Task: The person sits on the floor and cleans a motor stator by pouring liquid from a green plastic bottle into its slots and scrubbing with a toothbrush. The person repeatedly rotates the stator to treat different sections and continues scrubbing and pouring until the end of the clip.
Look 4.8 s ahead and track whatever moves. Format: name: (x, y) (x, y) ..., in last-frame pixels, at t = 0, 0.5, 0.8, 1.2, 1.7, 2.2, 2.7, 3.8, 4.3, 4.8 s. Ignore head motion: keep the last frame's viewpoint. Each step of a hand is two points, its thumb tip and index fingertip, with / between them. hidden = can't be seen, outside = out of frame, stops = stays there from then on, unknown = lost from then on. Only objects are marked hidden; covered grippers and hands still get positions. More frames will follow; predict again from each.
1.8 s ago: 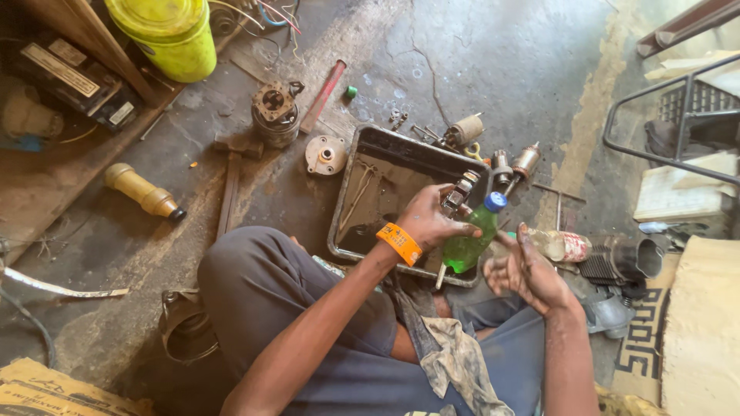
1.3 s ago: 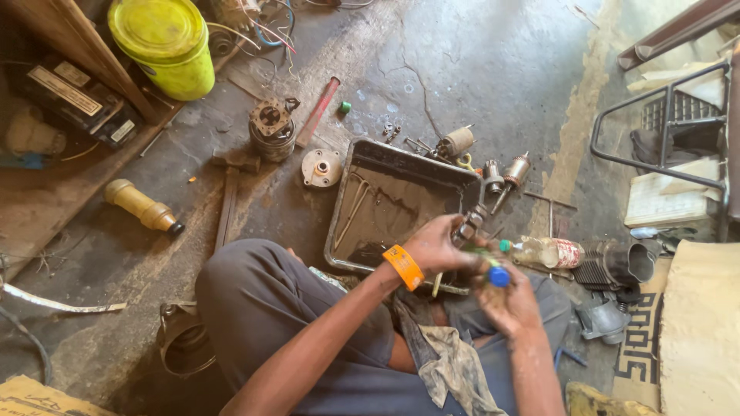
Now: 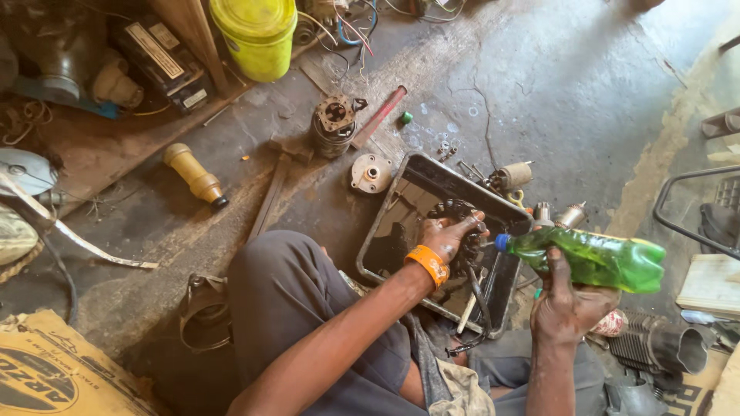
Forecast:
green plastic bottle with blue cap: (586, 258) (592, 267) (607, 255) (623, 237) (627, 236) (618, 228) (610, 217) (590, 200) (582, 192) (577, 188)
ring-shaped motor stator with copper coils: (459, 233) (457, 234) (472, 223) (482, 230) (483, 231) (482, 230) (483, 230) (487, 230) stops
left hand: (478, 215)/(460, 218) (483, 228)/(461, 225) (495, 256)/(490, 232) (498, 273)/(505, 244) (500, 272)/(492, 234) (503, 271)/(489, 233) (504, 270)/(501, 241) (510, 270)/(490, 231) stops
right hand: (555, 249)/(581, 236) (561, 265)/(578, 257) (575, 247)/(590, 238) (588, 230)/(618, 220) (592, 228)/(618, 217) (581, 217)/(608, 208) (575, 207)/(592, 199) (557, 191)/(570, 186) (550, 188)/(581, 177) (546, 189)/(578, 175)

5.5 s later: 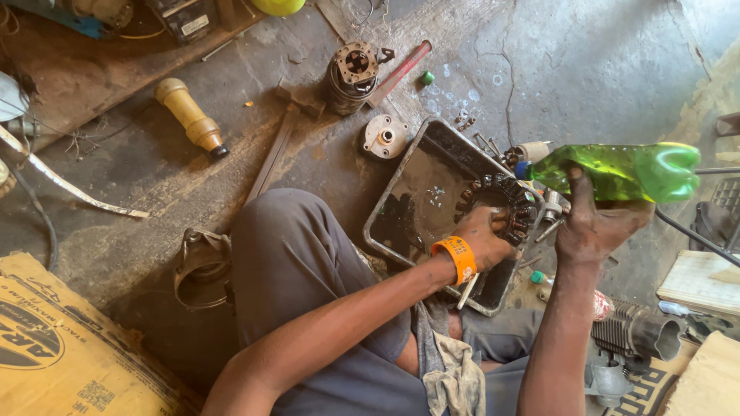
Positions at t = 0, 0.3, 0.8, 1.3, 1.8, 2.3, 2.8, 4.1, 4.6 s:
green plastic bottle with blue cap: (613, 172) (609, 170) (623, 179) (637, 181) (633, 192) (577, 225) (555, 233) (544, 235) (547, 238)
ring-shaped motor stator with copper coils: (496, 209) (494, 208) (489, 206) (492, 204) (469, 210) (445, 214) (435, 208) (422, 212) (431, 210)
left hand: (518, 253)/(501, 211) (519, 250)/(500, 212) (523, 244)/(503, 212) (516, 244)/(498, 206) (474, 192)/(485, 202) (431, 199)/(448, 204) (459, 212)/(451, 208) (412, 182)/(411, 199) (415, 180)/(429, 198)
right hand: (576, 168)/(608, 160) (574, 168)/(609, 154) (585, 171)/(610, 159) (597, 170)/(613, 158) (593, 192)/(624, 178) (548, 224)/(578, 213) (543, 231)/(567, 219) (532, 237)/(561, 231) (539, 243)/(564, 235)

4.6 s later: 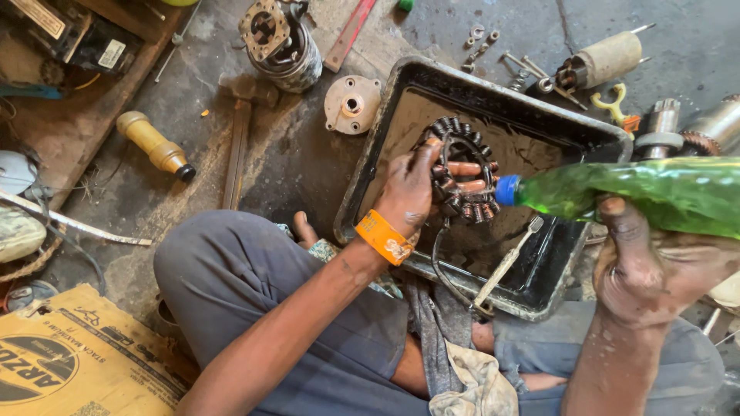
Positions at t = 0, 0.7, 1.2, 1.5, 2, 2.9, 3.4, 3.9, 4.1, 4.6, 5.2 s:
green plastic bottle with blue cap: (636, 194) (668, 199) (709, 178) (735, 172) outside outside (714, 201) (696, 200) (681, 202) (643, 204) (637, 204)
ring-shaped motor stator with copper coils: (459, 171) (450, 158) (447, 146) (459, 151) (485, 170) (505, 203) (503, 214) (503, 211) (502, 212) (498, 213) (492, 205)
left hand: (428, 138)/(456, 155) (406, 127)/(446, 150) (399, 118)/(434, 133) (408, 124)/(440, 145) (433, 142)/(469, 156) (458, 180)/(488, 184) (463, 191)/(486, 193) (469, 184)/(498, 190) (468, 181)/(498, 199) (460, 157)/(494, 200) (448, 156)/(473, 188)
right hand: (616, 206)/(675, 183) (643, 197)/(693, 178) (661, 181)/(721, 151) (674, 178)/(737, 155) (711, 176)/outside (704, 201)/outside (672, 203)/outside (667, 207)/outside (652, 210)/(737, 197) (598, 211)/(663, 190) (608, 213)/(681, 194)

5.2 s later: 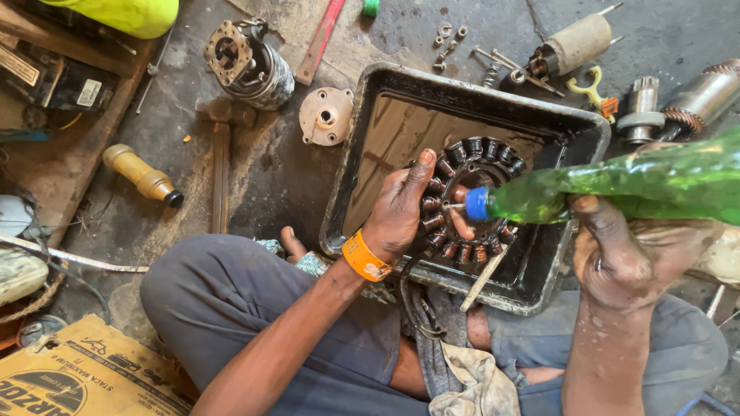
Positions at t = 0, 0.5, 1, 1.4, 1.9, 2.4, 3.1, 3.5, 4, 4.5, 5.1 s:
green plastic bottle with blue cap: (619, 187) (625, 202) (653, 181) (637, 197) (647, 175) (651, 160) (642, 169) (662, 160) (679, 161) (671, 170) (659, 178)
ring-shaped motor stator with copper coils: (474, 200) (464, 186) (452, 175) (448, 172) (446, 170) (449, 174) (446, 170) (448, 176) (456, 189) (460, 199) (464, 204)
left hand: (425, 156)/(455, 185) (401, 143)/(454, 171) (383, 136)/(433, 155) (376, 139)/(428, 153) (377, 137)/(429, 151) (385, 136)/(435, 159) (380, 140)/(425, 157) (377, 144)/(412, 166) (388, 151)/(424, 183) (394, 156)/(427, 193) (408, 162)/(439, 197)
right hand: (589, 199)/(663, 173) (588, 220)/(632, 174) (632, 200)/(678, 170) (612, 203)/(656, 182) (641, 182)/(647, 174) (679, 179)/(674, 157) (653, 191)/(653, 174) (658, 178)/(698, 153) (685, 174)/(704, 161) (668, 186)/(716, 161) (668, 186)/(677, 175)

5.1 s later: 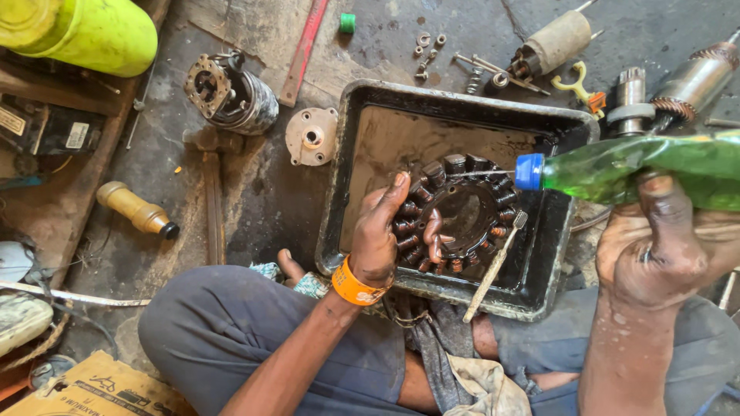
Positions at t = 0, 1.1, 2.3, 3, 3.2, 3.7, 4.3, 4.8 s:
green plastic bottle with blue cap: (651, 170) (728, 130) (662, 158) (653, 134) (650, 132) (639, 172) (640, 165) (713, 172)
ring-shaped motor stator with copper coils: (454, 214) (469, 232) (469, 232) (469, 222) (455, 204) (422, 197) (438, 198) (467, 178)
cream-colored toothbrush: (496, 266) hidden (491, 252) (499, 239) (486, 254) stops
left hand: (396, 175)/(430, 207) (490, 291)/(492, 229) (503, 310)/(502, 250) (490, 262)/(471, 219) (446, 211)/(455, 191) (448, 208)/(421, 174) (432, 176)/(446, 175) (497, 188)/(495, 156)
right hand: (661, 177)/(669, 166) outside (660, 175)/(690, 141) (661, 149)/(674, 115) (667, 146)/(669, 110) (666, 193)/(679, 168) (619, 183)/(686, 144) (650, 185)/(704, 151)

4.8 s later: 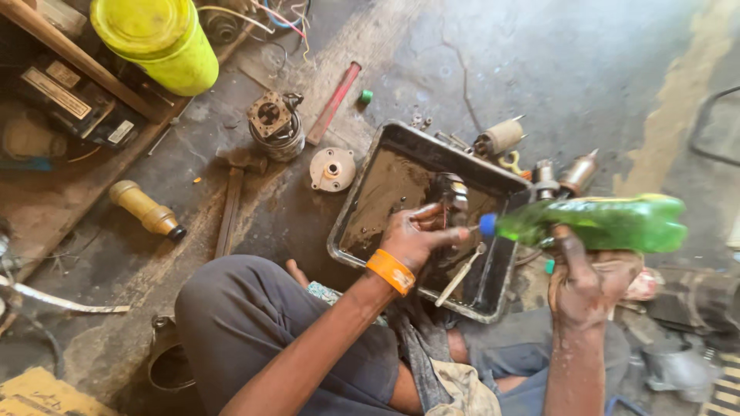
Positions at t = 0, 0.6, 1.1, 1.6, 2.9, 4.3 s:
green plastic bottle with blue cap: (590, 223) (619, 225) (638, 207) (639, 151) (674, 207) (637, 235)
ring-shaped motor stator with copper coils: (447, 217) (462, 216) (462, 216) (462, 216) (497, 229) (506, 199)
cream-colored toothbrush: (460, 274) (480, 241) hidden hidden (501, 286) (501, 286)
left hand: (462, 232)/(458, 212) (473, 262)/(472, 242) (490, 259)/(493, 253) (518, 257)/(512, 246) (504, 188)/(507, 212) (503, 139)/(519, 157)
right hand: (559, 230)/(584, 211) (594, 224)/(620, 205) (609, 210)/(643, 190) (604, 161)/(640, 137) (636, 215)/(660, 195) (635, 241)/(671, 218)

